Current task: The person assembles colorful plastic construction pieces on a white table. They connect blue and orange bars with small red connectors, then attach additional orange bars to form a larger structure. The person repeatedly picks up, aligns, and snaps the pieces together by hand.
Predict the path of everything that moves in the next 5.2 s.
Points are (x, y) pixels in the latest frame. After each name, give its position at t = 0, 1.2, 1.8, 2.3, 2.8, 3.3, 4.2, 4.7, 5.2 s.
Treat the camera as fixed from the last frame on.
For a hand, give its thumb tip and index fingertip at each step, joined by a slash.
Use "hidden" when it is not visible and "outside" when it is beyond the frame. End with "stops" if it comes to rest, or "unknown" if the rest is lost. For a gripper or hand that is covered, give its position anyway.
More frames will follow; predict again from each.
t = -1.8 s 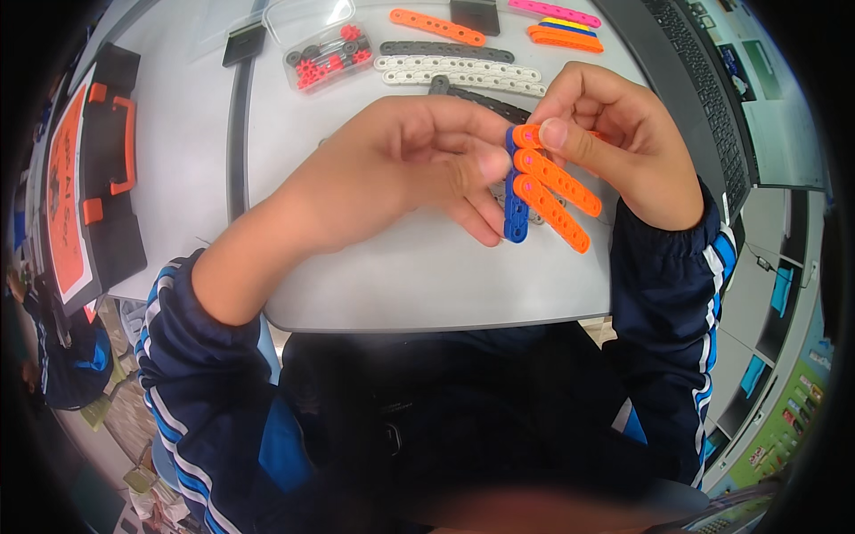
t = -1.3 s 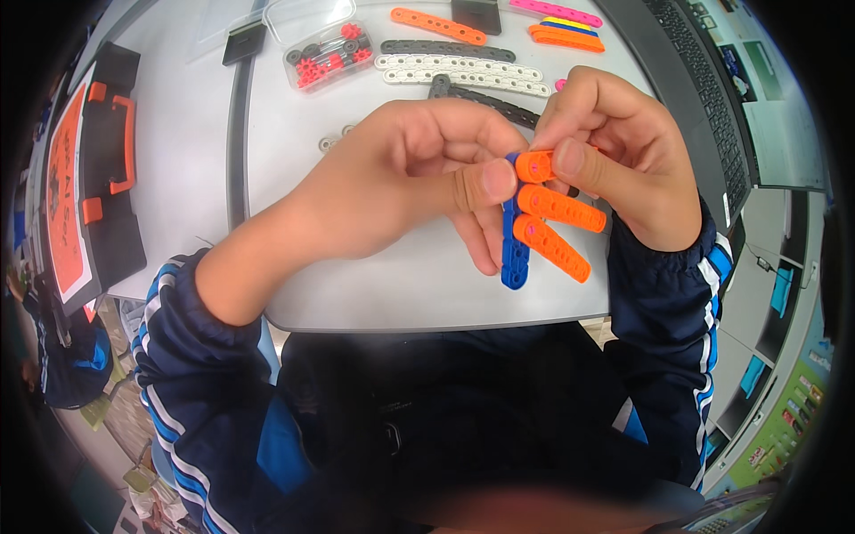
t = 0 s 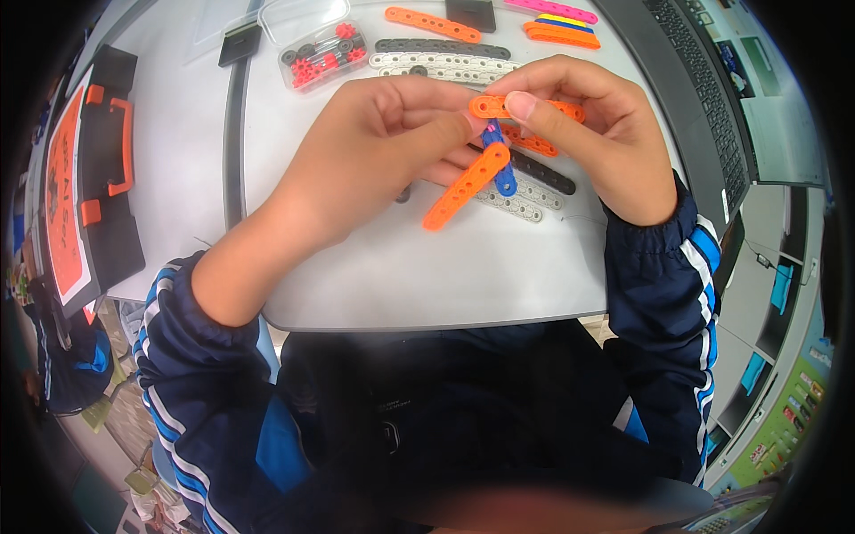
short blue bar: (498, 155) (497, 157) (494, 149) (466, 95) (517, 95) (525, 84) (584, 51) (536, 109) (511, 128)
orange perforated bar: (529, 108) (532, 108) (566, 111) (518, 88) stops
orange perforated bar: (466, 187) (422, 267) stops
dark gray perforated bar: (405, 187) (405, 187) (405, 187) (405, 187) (405, 187) (415, 145) (466, 79) stops
long black bar: (534, 168) (534, 168) (534, 168) (534, 168) (534, 168) (534, 168) (534, 168) (519, 138) (512, 143)
small pink connector pin: hidden (499, 152) (488, 133) (477, 116) (521, 99) (531, 86) (593, 61) (545, 109) (516, 127)
small pink connector pin: hidden (489, 108) (494, 104) (449, 50) (488, 72) (496, 60) (574, 21) (508, 102) (475, 107)
left hand: (462, 120)/(476, 116) (480, 127)/(490, 121) (488, 148)/(497, 115) (458, 79)/(446, 64) (446, 166)/(458, 113) (388, 155)/(410, 123) (431, 151)/(425, 117) (442, 144)/(436, 117) (468, 146)/(462, 113)
right hand: (514, 108)/(494, 92) (522, 107)/(498, 97) (568, 104)/(542, 89) (547, 71)/(543, 55) (518, 118)/(512, 91) (536, 102)/(521, 72) (597, 75)/(581, 51) (554, 100)/(537, 103) (534, 125)/(512, 121)

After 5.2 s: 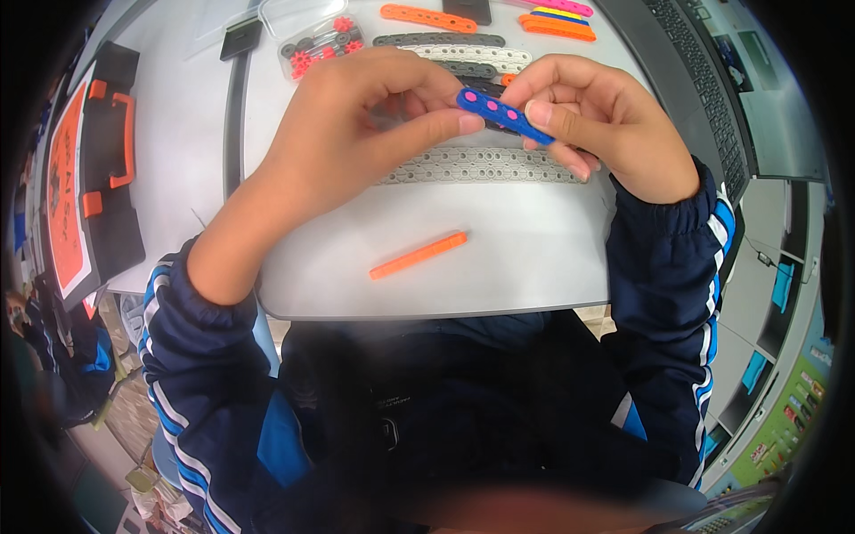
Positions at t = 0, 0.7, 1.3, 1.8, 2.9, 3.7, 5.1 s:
short blue bar: (506, 116) (518, 89) (515, 101) (515, 104) (513, 106) (513, 102) (491, 98)
orange perforated bar: (508, 112) (508, 112) (508, 112) (508, 112) (508, 112) (508, 112) (486, 106)
small pink connector pin: (512, 115) (525, 90) (515, 100) (515, 104) (513, 104) hidden (492, 96)
small pink connector pin: (470, 96) (491, 80) hidden hidden hidden hidden (459, 95)
left hand: (464, 134)/(458, 102) (448, 124)/(458, 93) (454, 141)/(479, 94) (455, 139)/(480, 101) (456, 137)/(489, 100) (460, 130)/(473, 95) (378, 35)/(391, 16)
right hand: (529, 113)/(507, 110) (538, 103)/(531, 85) (534, 114)/(523, 93) (535, 117)/(517, 96) (531, 116)/(517, 93) (525, 110)/(505, 91) (506, 108)/(495, 79)

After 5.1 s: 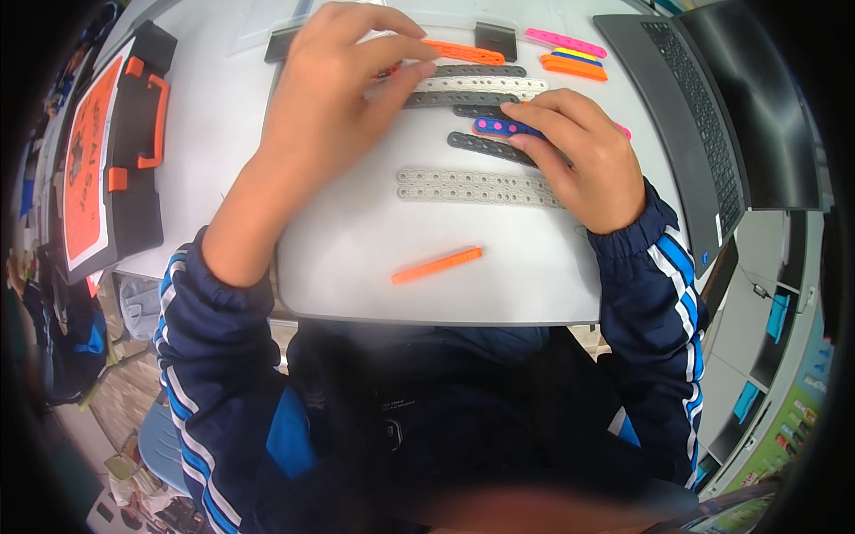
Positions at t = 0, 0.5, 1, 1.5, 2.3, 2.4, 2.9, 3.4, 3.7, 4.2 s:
short blue bar: (510, 129) (514, 129) (514, 135) (522, 130) (532, 118) (531, 118) (530, 116) (540, 110) (542, 111) (516, 123)
orange perforated bar: (505, 136) (512, 136) (510, 143) (516, 139) (523, 127) (522, 127) (522, 125) (531, 119) (531, 120) (503, 136)
small pink connector pin: (512, 128) (514, 128) (515, 135) (524, 130) (534, 117) (534, 117) (534, 114) (545, 110) (547, 109) hidden
small pink connector pin: (482, 124) (484, 122) (485, 134) (496, 132) (507, 116) (506, 116) (503, 110) (516, 105) (520, 107) hidden
left hand: (418, 63)/(431, 46) (345, 59)/(350, 48) (364, 71)/(373, 57) (369, 56)/(374, 46) (370, 59)/(369, 61) (374, 63)/(371, 66) (409, 102)/(385, 83) (394, 81)/(373, 78) (397, 69)/(380, 67) (486, 143)/(472, 116)
right hand: (523, 139)/(515, 113) (526, 141)/(529, 120) (522, 150)/(527, 125) (532, 142)/(532, 120) (543, 125)/(541, 106) (543, 126)/(542, 107) (543, 126)/(538, 104) (557, 118)/(546, 99) (555, 114)/(545, 97) (515, 147)/(497, 118)

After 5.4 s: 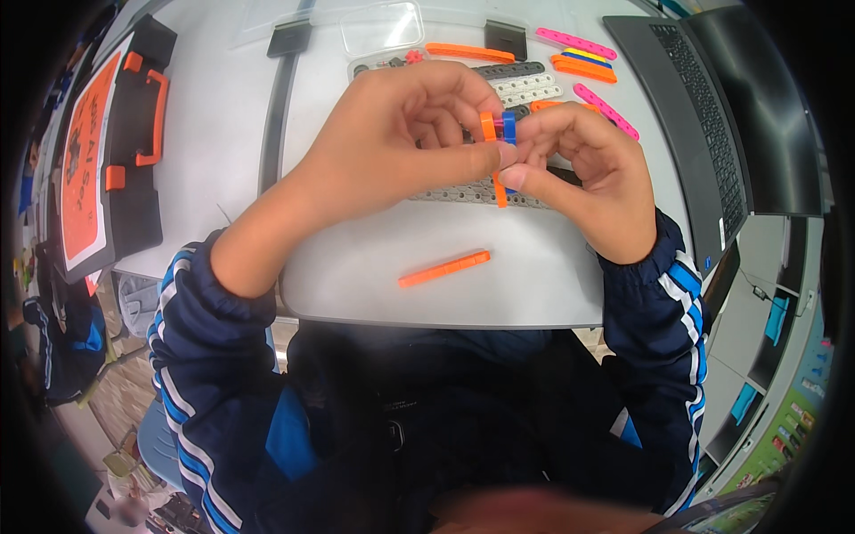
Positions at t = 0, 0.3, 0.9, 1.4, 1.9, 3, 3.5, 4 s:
short blue bar: (510, 150) (514, 159) (512, 159) (509, 159) (506, 166) (495, 194) (496, 155) (502, 137)
orange perforated bar: (494, 159) (498, 165) (497, 165) (496, 165) (488, 172) (476, 201) (477, 166) (477, 161)
right hand: (513, 185)/(510, 143) (536, 150)/(539, 136) (534, 151)/(539, 137) (534, 148)/(533, 135) (526, 159)/(530, 142) (507, 192)/(511, 168) (511, 149)/(508, 113) (518, 135)/(510, 113)

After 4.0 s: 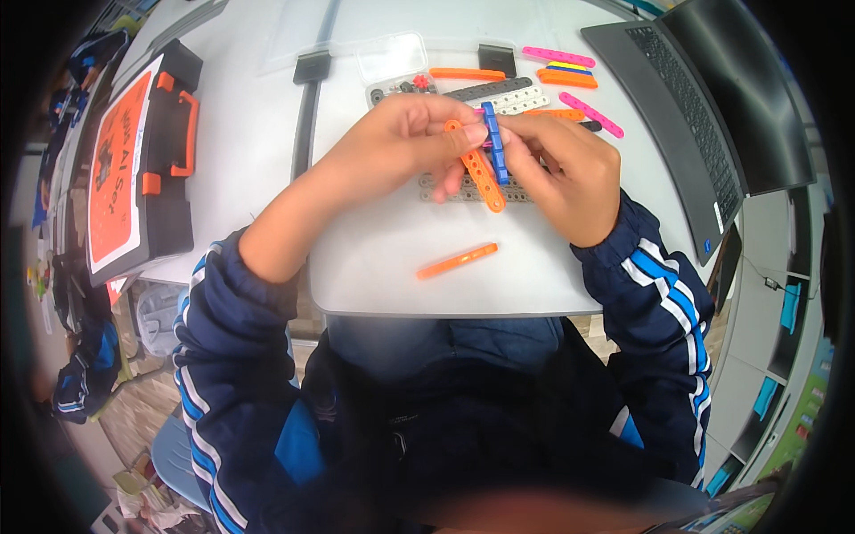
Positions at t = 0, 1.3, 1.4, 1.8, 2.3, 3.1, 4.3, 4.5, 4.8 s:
short blue bar: (496, 143) (505, 130) (506, 130) (507, 128) (510, 132) (512, 132) (527, 193) (529, 187) (509, 122)
orange perforated bar: (476, 166) (452, 133) (451, 134) (455, 136) (457, 142) (457, 137) hidden hidden (459, 129)
small pink connector pin: hidden (512, 137) (512, 137) hidden hidden hidden (431, 84) hidden hidden
left hand: (487, 132)/(490, 147) (480, 149)/(458, 132) (482, 151)/(458, 134) (482, 149)/(464, 130) (478, 155)/(467, 137) (483, 153)/(470, 131) (503, 210)/(498, 181) (503, 203)/(494, 173) (485, 149)/(468, 126)
right hand: (509, 140)/(501, 122) (526, 137)/(523, 121) (525, 136)/(522, 121) (525, 132)/(521, 116) (524, 138)/(522, 120) (526, 136)/(506, 122) (442, 86)/(437, 79) (416, 83)/(411, 73) (538, 99)/(515, 69)

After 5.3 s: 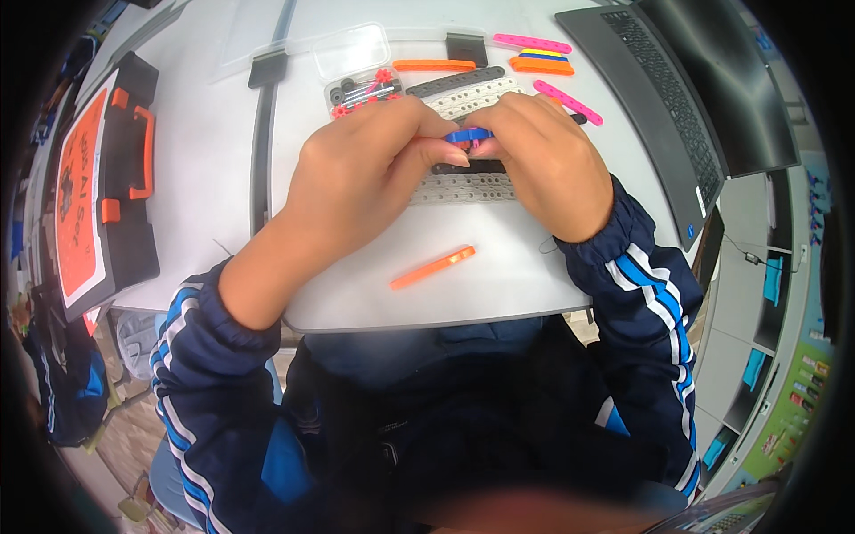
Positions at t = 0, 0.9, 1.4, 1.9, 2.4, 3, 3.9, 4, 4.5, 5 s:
orange perforated bar: hidden hidden hidden hidden (448, 147) (401, 110) (335, 66) (344, 61) (398, 55) (433, 111)
left hand: (447, 147)/(436, 132) (452, 154)/(438, 136) (458, 150)/(434, 142) (455, 147)/(437, 135) (438, 124)/(456, 114) (440, 139)/(458, 127) (323, 50)/(343, 39) (332, 51)/(345, 40) (370, 56)/(378, 47) (420, 115)/(431, 103)
right hand: (480, 148)/(481, 130) (492, 149)/(485, 137) (491, 151)/(483, 134) (483, 142)/(485, 122) (476, 141)/(474, 132) (474, 161)/(470, 151) (474, 153)/(467, 145) (474, 154)/(468, 145) (476, 152)/(472, 141) (483, 136)/(479, 127)

